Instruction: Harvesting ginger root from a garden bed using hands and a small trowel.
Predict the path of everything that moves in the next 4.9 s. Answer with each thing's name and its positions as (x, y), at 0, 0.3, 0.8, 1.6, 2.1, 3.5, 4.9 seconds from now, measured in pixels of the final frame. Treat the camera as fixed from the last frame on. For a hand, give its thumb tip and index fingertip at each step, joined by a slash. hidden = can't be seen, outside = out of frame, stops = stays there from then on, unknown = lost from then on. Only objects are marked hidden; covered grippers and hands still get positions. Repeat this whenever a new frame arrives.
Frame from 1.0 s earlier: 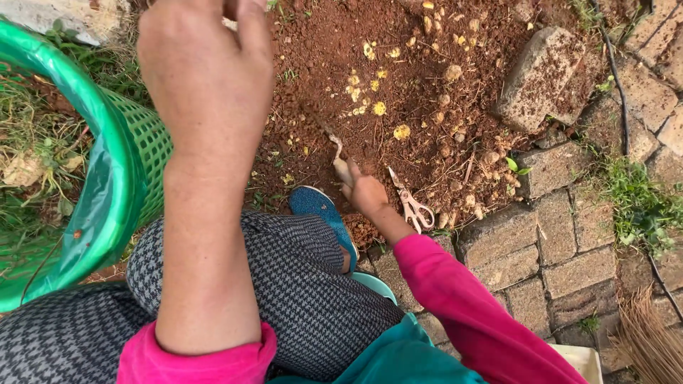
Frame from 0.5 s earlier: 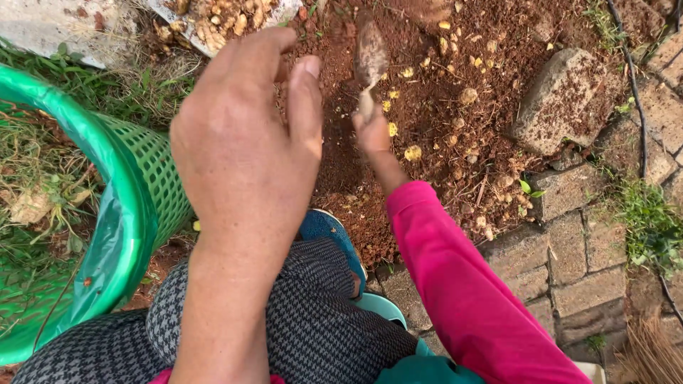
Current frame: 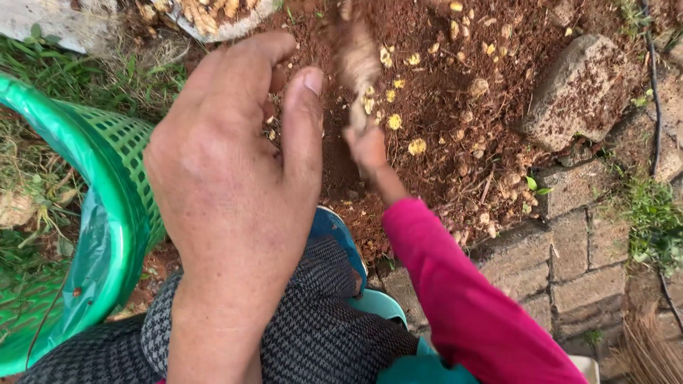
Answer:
small metal trowel with wooden handle: (361, 83) (448, 63) (356, 97) (369, 115) (361, 95) (401, 99) (417, 199)
pale pink-handled scissors: (415, 211) (415, 211) (415, 211) (415, 211) (415, 211) (415, 211) (427, 234)
left hand: (303, 97)/(282, 73) (304, 94)/(279, 66) (323, 95)/(303, 72) (320, 100)/(298, 80) (323, 105)/(304, 82) (350, 99)/(324, 71) (340, 113)/(345, 91)
right hand: (351, 144)/(360, 133) (402, 107)/(407, 103) (381, 128)/(391, 125) (357, 161)/(363, 152) (345, 131)/(355, 123) (379, 144)/(386, 130) (437, 231)/(441, 218)

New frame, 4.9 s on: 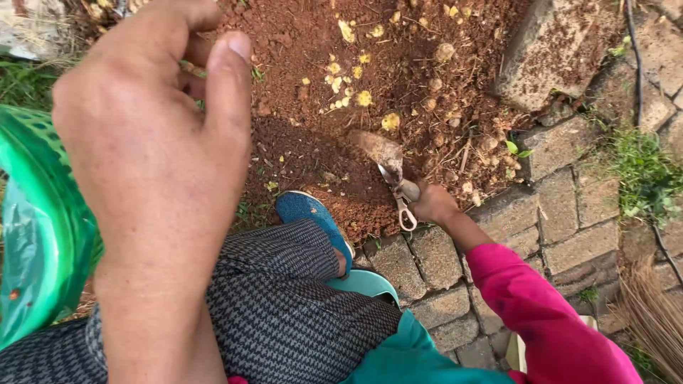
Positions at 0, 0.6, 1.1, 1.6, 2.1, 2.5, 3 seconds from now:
small metal trowel with wooden handle: (391, 169) (377, 81) (285, 67) (379, 137) (455, 166) (501, 104) (508, 90)
left hand: (208, 61)/(203, 35) (186, 43)/outside (167, 2)/outside (210, 53)/(205, 10) unknown
right hand: (413, 199)/(417, 185) (367, 125)/(378, 121) (298, 108)/(309, 93) (367, 181)/(380, 174) (434, 199)/(439, 198) (456, 141)/(461, 144) (469, 142)/(478, 135)

